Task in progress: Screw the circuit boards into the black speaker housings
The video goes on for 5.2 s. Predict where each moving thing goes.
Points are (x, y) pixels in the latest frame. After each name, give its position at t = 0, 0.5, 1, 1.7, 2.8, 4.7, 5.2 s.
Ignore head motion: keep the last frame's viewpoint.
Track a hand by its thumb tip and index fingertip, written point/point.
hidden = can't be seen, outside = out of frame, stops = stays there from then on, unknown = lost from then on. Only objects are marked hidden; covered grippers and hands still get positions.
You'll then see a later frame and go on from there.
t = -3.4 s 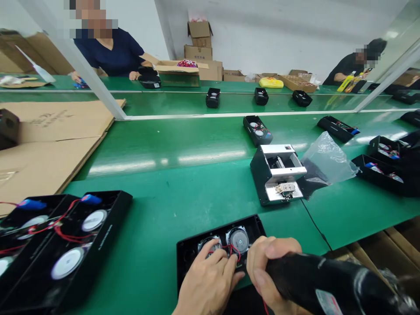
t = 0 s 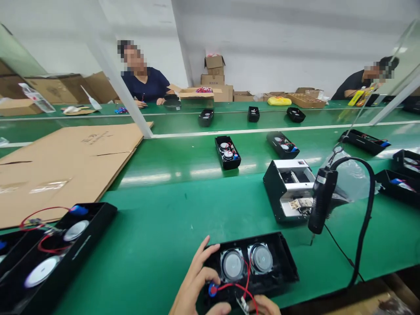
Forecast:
black electric screwdriver: (322, 199) (322, 199) (322, 199) (322, 199) (322, 199) (334, 187) outside
black speaker housing: (246, 267) (245, 270) (248, 267) (248, 261) (246, 245) (261, 261) (256, 259)
small circuit board with red wires: hidden (235, 267) (243, 284) (239, 285) (231, 241) (251, 277) (254, 278)
left hand: (222, 296)/(216, 287) (213, 276)/(218, 277) (227, 293)/(234, 281) (234, 290)/(238, 277) (239, 274)/(226, 264) (240, 290)/(233, 285) (244, 293)/(236, 288)

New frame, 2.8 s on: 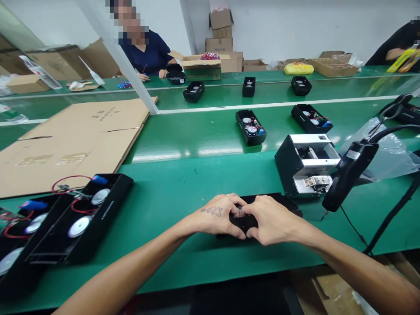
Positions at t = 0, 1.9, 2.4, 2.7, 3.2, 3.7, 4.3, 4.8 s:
black electric screwdriver: (349, 175) (364, 161) outside outside (417, 262) outside (390, 184) outside
black speaker housing: (257, 215) (257, 230) (257, 229) stops
small circuit board with red wires: (240, 212) (258, 243) (261, 244) (262, 245) (262, 244) (260, 243) stops
left hand: (248, 240)/(235, 231) (248, 252)/(241, 248) (252, 255)/(244, 250) (251, 257)/(245, 250) (250, 256)/(245, 250) (250, 258)/(243, 249) (249, 253)/(239, 246) (251, 251)/(240, 247)
right hand: (252, 233)/(247, 226) (324, 173)/(333, 169) (418, 251)/outside (332, 246)/(339, 232) (322, 248)/(330, 233) outside (352, 178)/(364, 170) (394, 151)/(411, 145)

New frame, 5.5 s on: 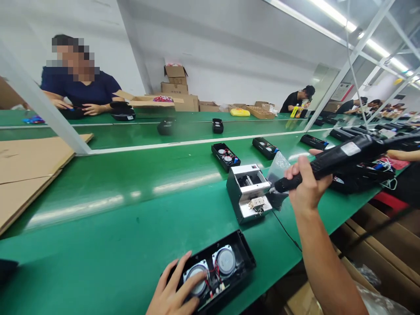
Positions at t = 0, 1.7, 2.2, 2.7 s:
black electric screwdriver: (325, 163) (293, 259) (303, 235) (312, 211)
left hand: (208, 308)/(194, 308) (210, 312)/(199, 311) outside (210, 310)/(197, 310)
right hand: (297, 158)/(309, 156) (246, 266)/(253, 249) unknown

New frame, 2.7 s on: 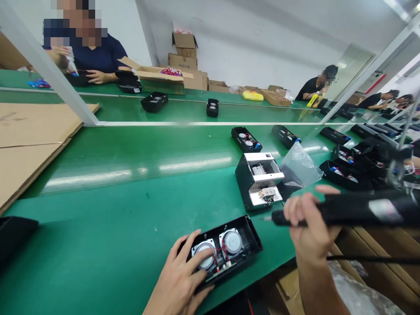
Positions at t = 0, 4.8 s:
small circuit board with red wires: (223, 267) (214, 280)
left hand: (215, 284)/(204, 282) (211, 283)/(213, 279)

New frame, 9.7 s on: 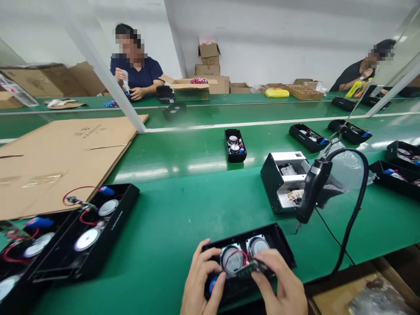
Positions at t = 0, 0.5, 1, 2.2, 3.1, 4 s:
black speaker housing: (246, 260) (247, 258) (249, 257) (247, 236) (249, 237) (248, 259)
small circuit board with red wires: (250, 269) (236, 281) (238, 281) (228, 235) (231, 232) (251, 276)
left hand: (217, 271)/(218, 272) (236, 296)/(231, 277) (237, 288)/(236, 280) (235, 266)/(223, 258) (237, 264)/(227, 255) (236, 288)/(230, 284)
right hand: (256, 271)/(253, 265) (253, 278)/(240, 287) (255, 286)/(240, 293) (242, 258)/(236, 250) (240, 258)/(236, 253) (302, 199)/(310, 190)

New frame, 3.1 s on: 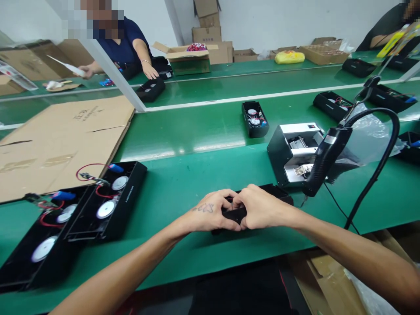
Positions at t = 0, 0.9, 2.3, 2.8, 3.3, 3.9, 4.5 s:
black electric screwdriver: (326, 161) (327, 164) (362, 226) (340, 218) (324, 213) outside (386, 130)
black speaker housing: (253, 208) (251, 227) (255, 215) stops
small circuit board with red wires: (235, 203) (250, 243) (254, 232) (254, 232) (255, 233) (258, 225) (256, 226)
left hand: (240, 231)/(231, 224) (240, 249)/(234, 247) (250, 239)/(245, 235) (252, 236)/(253, 228) (252, 238)/(247, 234) (250, 240)/(240, 233) (248, 236)/(238, 234)
right hand: (244, 226)/(240, 222) (310, 173)/(320, 164) (276, 234)/(289, 197) unknown

